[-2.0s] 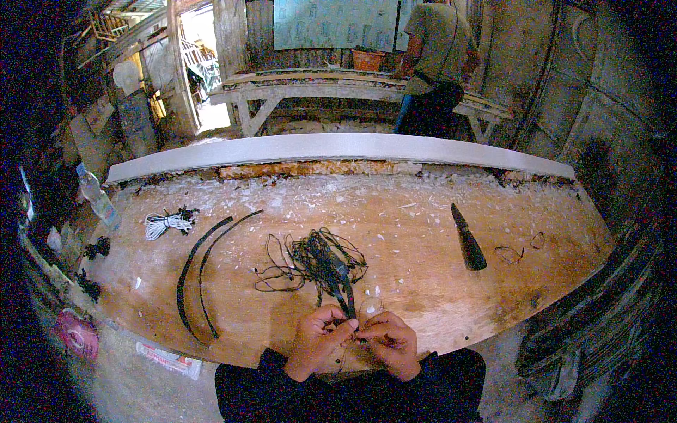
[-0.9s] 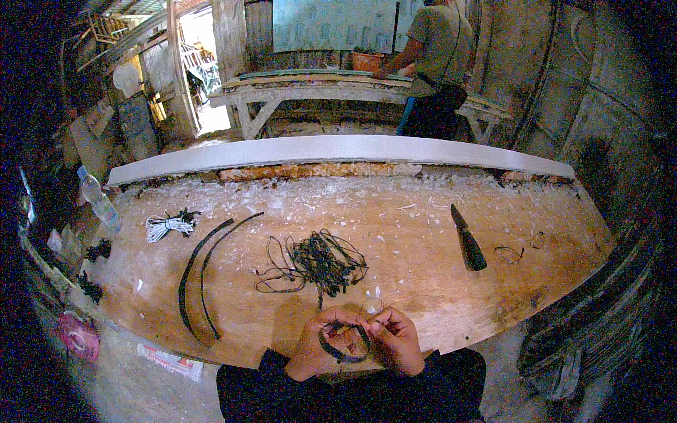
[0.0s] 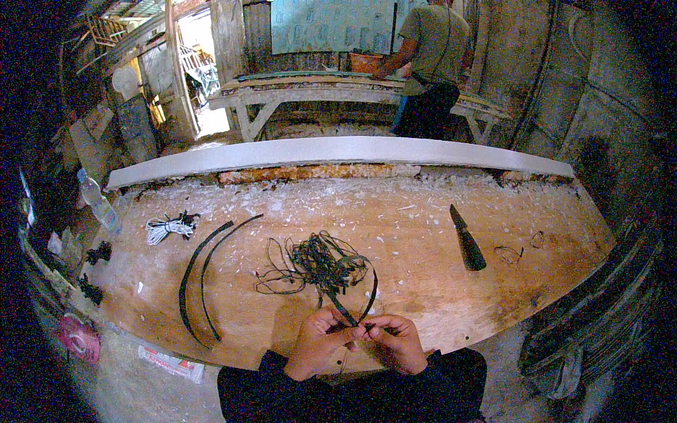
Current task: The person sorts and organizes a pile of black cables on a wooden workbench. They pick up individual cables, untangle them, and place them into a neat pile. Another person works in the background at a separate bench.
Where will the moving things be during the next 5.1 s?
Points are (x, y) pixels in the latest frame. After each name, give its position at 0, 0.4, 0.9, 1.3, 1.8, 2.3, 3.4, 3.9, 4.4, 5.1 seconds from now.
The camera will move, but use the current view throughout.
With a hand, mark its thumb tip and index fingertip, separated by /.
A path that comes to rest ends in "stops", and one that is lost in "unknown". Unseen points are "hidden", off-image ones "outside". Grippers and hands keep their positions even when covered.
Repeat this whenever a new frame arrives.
flexible black strip bent into a loop: (360, 296) (366, 291) (366, 293) (335, 345) outside outside outside outside (377, 232) (360, 246)
left hand: (360, 329)/(356, 326) (363, 335)/(352, 334) (363, 339)/(352, 336) (363, 387)/(351, 384) outside outside outside outside (332, 255)/(329, 235) (352, 244)/(351, 234)
right hand: (371, 332)/(365, 325) (369, 339)/(366, 329) (368, 348)/(368, 337) (364, 390)/(368, 385) outside outside outside outside (344, 262)/(344, 256) (364, 235)/(364, 237)

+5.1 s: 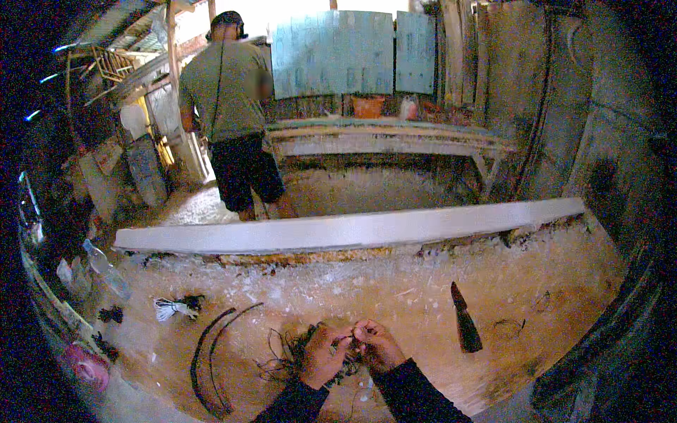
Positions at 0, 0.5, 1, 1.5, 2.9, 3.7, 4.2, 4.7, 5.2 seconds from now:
left hand: (347, 338)/(346, 330) (341, 337)/(338, 334) (343, 332)/(341, 326) (339, 329)/(327, 310) (343, 328)/(338, 319) (346, 332)/(346, 326) (346, 330)/(348, 326) (332, 322)/(332, 321) (328, 324)/(332, 320)
right hand: (358, 330)/(359, 331) (350, 336)/(349, 330) (354, 327)/(353, 323) (350, 329)/(348, 323) (355, 330)/(350, 328) (354, 332)/(356, 329) (351, 334)/(350, 324) (349, 339)/(356, 331) (353, 340)/(357, 335)

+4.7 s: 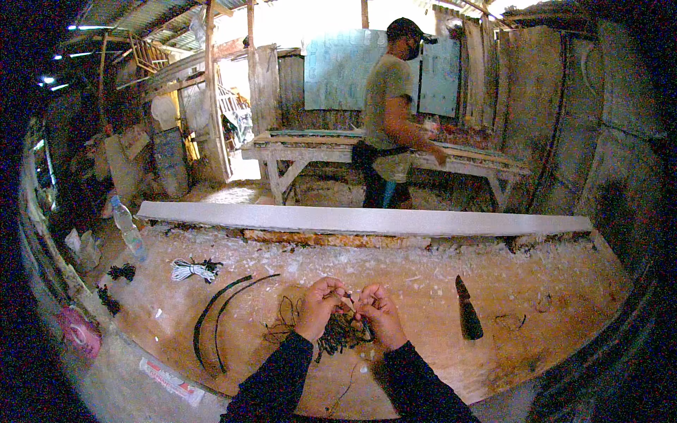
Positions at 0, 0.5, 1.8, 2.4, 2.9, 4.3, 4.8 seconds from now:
flexible black strip bent into a loop: (354, 307) (357, 300) (364, 299) (362, 296) (348, 289) (379, 304) (371, 290)
left hand: (343, 290)/(343, 290) (340, 285)/(344, 284) (359, 296)/(359, 293) (350, 294)/(351, 282) (330, 281)/(330, 268) (370, 318)/(363, 317) (351, 298)/(343, 297)
right hand: (357, 304)/(364, 297) (362, 301)/(366, 297) (358, 305)/(368, 294) (373, 296)/(379, 288) (363, 300)/(360, 296) (382, 293)/(391, 278) (397, 283)/(397, 281)

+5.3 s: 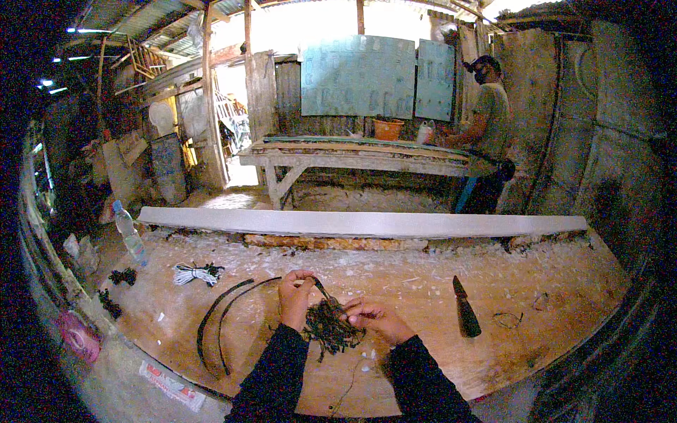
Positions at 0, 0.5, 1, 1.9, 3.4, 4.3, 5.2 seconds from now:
flexible black strip bent into a loop: (324, 292) (337, 291) (379, 312) (339, 291) (371, 304) (322, 298) (336, 299)
left hand: (313, 279)/(312, 275) (324, 287)/(321, 284) (362, 322)/(362, 318) (319, 278)/(314, 278) (364, 321)/(362, 321) (317, 278)/(308, 281) (322, 285)/(317, 284)
right hand: (350, 321)/(345, 319) (351, 323)/(352, 321) (378, 292)/(383, 291) (361, 306)/(359, 301) (386, 288)/(386, 281) (343, 327)/(336, 323) (349, 320)/(353, 319)

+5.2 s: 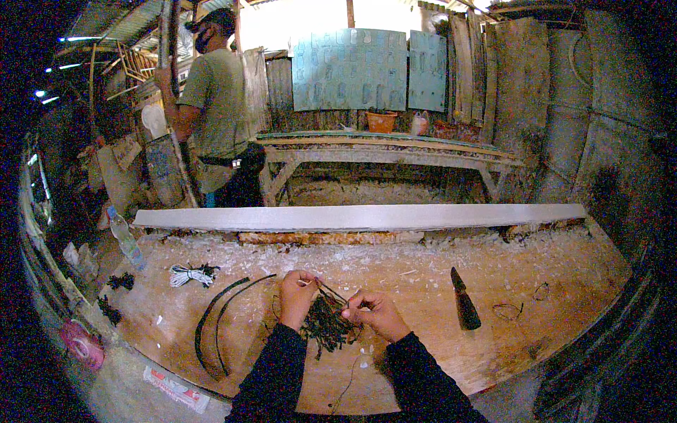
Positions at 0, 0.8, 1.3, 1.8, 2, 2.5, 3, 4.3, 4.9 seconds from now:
flexible black strip bent into a loop: (332, 295) (370, 307) (349, 287) (313, 297) (315, 298) (348, 290) (376, 307) (317, 296) (321, 298)
left hand: (318, 281)/(313, 280) (367, 331)/(361, 330) (326, 280)/(319, 285) (313, 275)/(307, 281) (319, 280)/(315, 281) (341, 293)/(334, 293) (375, 330)/(369, 328) (319, 276)/(311, 280) (322, 276)/(315, 280)
right hand: (345, 316)/(350, 315) (377, 284)/(380, 283) (365, 293)/(364, 293) (327, 332)/(319, 324) (326, 334)/(322, 326) (351, 302)/(355, 301) (380, 286)/(382, 285) (327, 333)/(317, 324) (329, 330)/(328, 322)

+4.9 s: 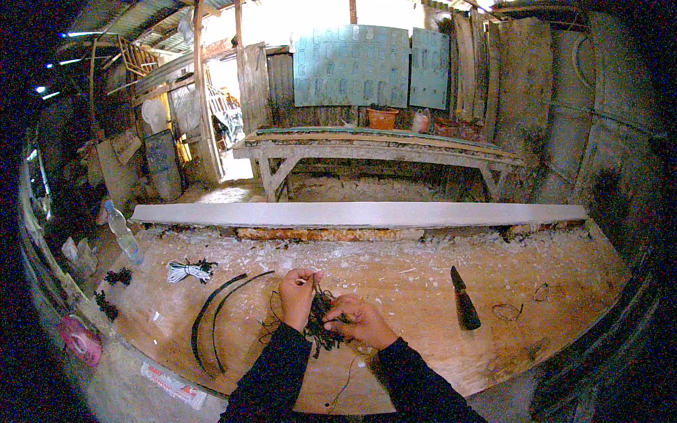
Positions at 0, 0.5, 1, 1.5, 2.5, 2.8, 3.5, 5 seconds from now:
flexible black strip bent into a loop: (319, 295) (326, 297) (353, 288) (378, 300) (320, 292) (324, 294) (374, 301) (315, 292)
left hand: (321, 273)/(314, 277) (320, 274)/(313, 277) (349, 295)/(345, 296) (371, 321)/(362, 323) (316, 276)/(312, 277) (319, 280)/(318, 278) (366, 319)/(365, 316) (313, 277)/(311, 275)
right hand: (328, 329)/(327, 321) (332, 319)/(338, 315) (355, 295)/(361, 294) (389, 274)/(388, 270) (333, 326)/(324, 320) (333, 324)/(329, 318) (380, 282)/(384, 282) (325, 329)/(320, 321)

